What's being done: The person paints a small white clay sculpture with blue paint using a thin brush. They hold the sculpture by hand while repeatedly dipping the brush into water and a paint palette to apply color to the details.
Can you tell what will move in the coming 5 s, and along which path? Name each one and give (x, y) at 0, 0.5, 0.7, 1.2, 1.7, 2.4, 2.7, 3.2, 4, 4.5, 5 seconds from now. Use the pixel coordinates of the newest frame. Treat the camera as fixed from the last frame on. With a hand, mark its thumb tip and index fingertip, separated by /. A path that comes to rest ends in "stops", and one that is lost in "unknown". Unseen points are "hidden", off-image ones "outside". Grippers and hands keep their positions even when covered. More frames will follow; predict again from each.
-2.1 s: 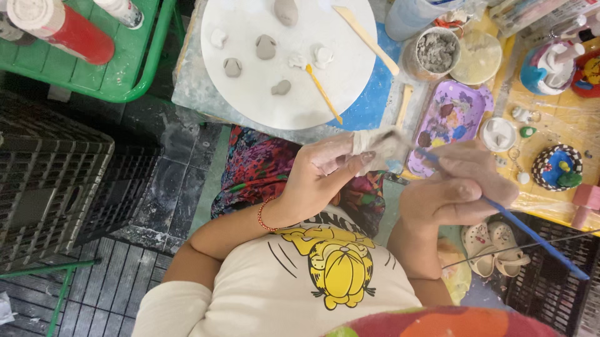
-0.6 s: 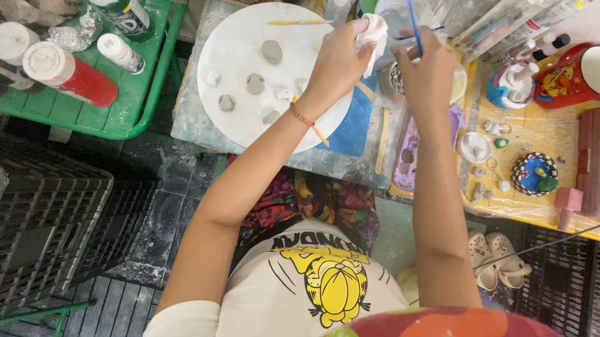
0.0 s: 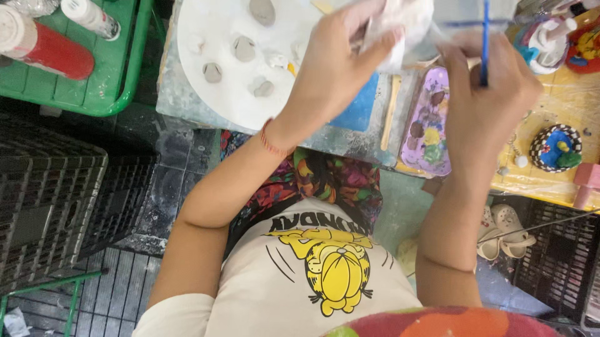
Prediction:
blue-handled paintbrush: (485, 42) (406, 174) (399, 172) (495, 183) (446, 138) (436, 209) (406, 199) (446, 228) (463, 226) (443, 221) (459, 237)
crumpled white tissue: (401, 26) (339, 132) (332, 131) (328, 132) (327, 138) (349, 161) (356, 169) (353, 165) (347, 165) (349, 168) (352, 168)
clear plastic water cup with a thin brush: (459, 26) (389, 129) (383, 127) (374, 130) stops
left hand: (399, 35)/(400, 12) (339, 145)/(345, 122) (332, 145)/(337, 120) (329, 144)/(332, 120) (326, 147)/(329, 125) (343, 169)/(354, 152) (347, 179)/(357, 161) (346, 171)/(356, 154) (340, 174)/(348, 163) (341, 182)/(349, 169) (342, 181)/(354, 166)
right hand: (451, 55)/(457, 50) (387, 160)/(391, 157) (381, 167)/(387, 154) (512, 191)/(491, 164) (424, 128)/(417, 132) (410, 188)/(396, 176) (405, 193)/(395, 191) (432, 212)/(433, 193) (464, 225)/(442, 201) (427, 218)/(410, 196) (445, 234)/(417, 206)

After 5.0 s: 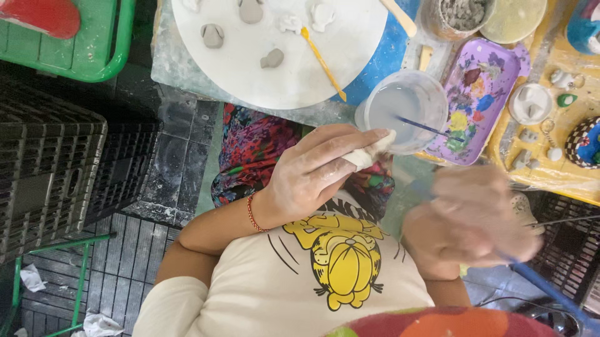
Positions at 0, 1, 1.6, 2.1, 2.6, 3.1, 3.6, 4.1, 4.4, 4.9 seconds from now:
blue-handled paintbrush: (497, 251) (500, 234) (495, 192) (469, 156) (480, 158) (487, 154) (461, 154) (514, 170) (512, 176) (472, 150)
crumpled white tissue: (370, 151) (366, 153) (372, 158) (377, 159) (380, 154) (388, 157) (386, 187) (400, 161) (398, 163) (375, 161)
left hand: (357, 165)/(372, 151) (354, 165)/(365, 151) (354, 172)/(372, 158) (356, 182)/(381, 161) (362, 173)/(378, 150) (365, 185)/(363, 167) (364, 213)/(349, 190) (354, 213)/(351, 191) (350, 219)/(353, 199) (348, 230)/(332, 198)
right hand: (481, 248)/(445, 204) (496, 249)/(488, 205) (504, 210)/(498, 171) (385, 173)/(441, 175) (413, 157)/(462, 177) (414, 156)/(458, 176) (382, 183)/(434, 183) (423, 172)/(471, 189) (422, 184)/(465, 188) (404, 136)/(440, 174)

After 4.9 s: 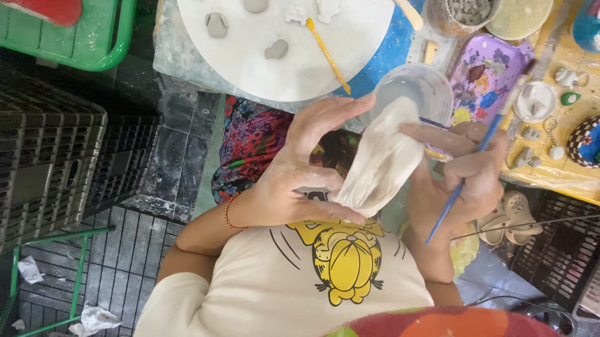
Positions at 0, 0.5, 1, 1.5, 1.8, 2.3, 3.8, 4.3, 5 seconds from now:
blue-handled paintbrush: (481, 150) (432, 192) (454, 159) (442, 156) (503, 190) (486, 220) (417, 217) (441, 197) (462, 204)
crumpled white tissue: (382, 159) (358, 156) (353, 143) (349, 139) (364, 153) (378, 144) (371, 147) (369, 150) (373, 144)
left hand: (353, 227)/(338, 195) (354, 159)/(360, 139) (357, 152)/(360, 134) (358, 147)/(359, 129) (368, 159)/(358, 155) (370, 156)/(366, 138) (373, 156)/(329, 160) (368, 155)/(329, 165) (370, 154)/(333, 159)
right hand: (411, 134)/(448, 174) (376, 188)/(418, 202) (435, 153)/(457, 164) (426, 146)/(442, 152) (528, 194)/(513, 181) (490, 240)/(466, 185) (408, 198)/(419, 189) (451, 205)/(454, 185) (449, 184)/(458, 178)

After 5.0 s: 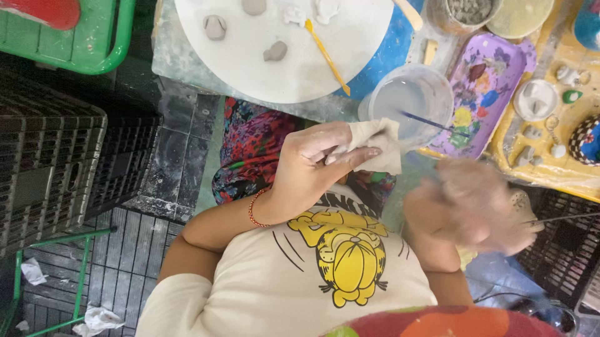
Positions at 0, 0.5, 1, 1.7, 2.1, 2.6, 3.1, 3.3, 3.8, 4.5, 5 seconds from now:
blue-handled paintbrush: (459, 204) (480, 208) (480, 213) (494, 202) (485, 202) (463, 220) (482, 188) (482, 181) (491, 197) (482, 197) (465, 134)
crumpled white tissue: (372, 145) (370, 145) (368, 146) (356, 148) (364, 153) (367, 150) (367, 148) (367, 149) (368, 153) (362, 147) (349, 143)
left hand: (369, 155)/(332, 160) (366, 157)/(365, 142) (366, 153)/(330, 163) (368, 155)/(336, 156) (365, 157)/(327, 164) (358, 159)/(346, 149) (355, 161)/(353, 146) (362, 160)/(357, 149) (363, 161)/(360, 152) (361, 153)/(353, 145) (357, 149)/(359, 130)
right hand: (447, 185)/(456, 179) (459, 201)/(465, 182) (489, 215)/(488, 191) (508, 209)/(503, 176) (486, 200)/(492, 177) (465, 225)/(474, 190) (491, 190)/(486, 166) (510, 182)/(490, 162) (518, 207)/(513, 177) (489, 210)/(500, 188) (446, 124)/(453, 129)

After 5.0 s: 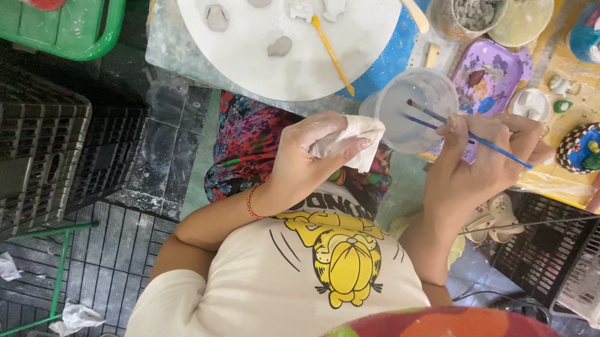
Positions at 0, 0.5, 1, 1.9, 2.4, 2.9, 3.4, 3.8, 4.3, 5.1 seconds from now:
blue-handled paintbrush: (469, 135) (469, 204) (460, 207) (483, 175) (470, 149) (494, 166) (491, 169) (472, 148) (455, 151) (500, 167)
crumpled white tissue: (353, 140) (365, 144) (366, 141) (358, 157) (364, 187) (368, 173) (367, 176) (361, 179) (362, 191) (355, 144)
left hand: (362, 147)/(364, 128) (367, 151)/(353, 146) (367, 146)/(361, 136) (365, 157)/(353, 147) (369, 189)/(367, 176) (375, 182)/(371, 165) (375, 178)/(373, 163) (370, 182)/(372, 164) (373, 196)/(376, 178) (362, 152)/(351, 138)
right hand: (450, 124)/(457, 130) (478, 216)/(474, 183) (462, 213)/(466, 191) (508, 173)/(490, 155) (510, 141)/(478, 144) (483, 147)/(555, 159) (478, 174)/(535, 163) (507, 139)/(471, 151) (493, 130)/(457, 149) (491, 148)/(496, 151)

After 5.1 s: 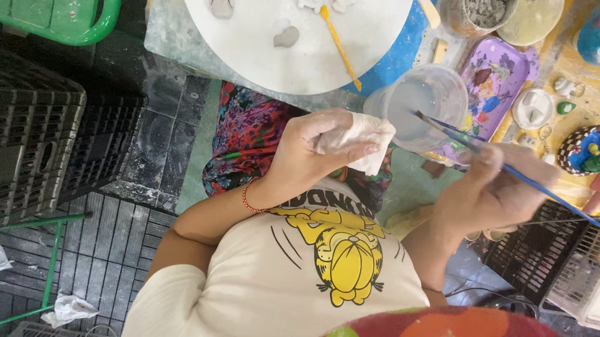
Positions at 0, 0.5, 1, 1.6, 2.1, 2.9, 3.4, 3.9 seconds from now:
blue-handled paintbrush: (506, 168) (478, 153) (502, 176) (436, 214) (416, 184) (462, 180) (430, 189) (432, 179)
crumpled white tissue: (361, 141) (367, 134) (364, 135) (380, 131) (365, 131) (378, 129) (360, 119) (360, 124)
left hand: (369, 151)/(357, 136) (373, 159)/(377, 126) (371, 154)/(361, 131) (342, 138)/(369, 122) (346, 142)/(356, 118) (354, 147)/(355, 115) (344, 117)/(341, 62) (365, 148)/(361, 85)
right hand: (498, 150)/(502, 153) (461, 137)/(467, 145) (502, 168)/(496, 163) (397, 205)/(418, 172) (360, 158)/(401, 142) (421, 129)/(440, 136) (382, 143)/(399, 146) (375, 141)/(400, 136)

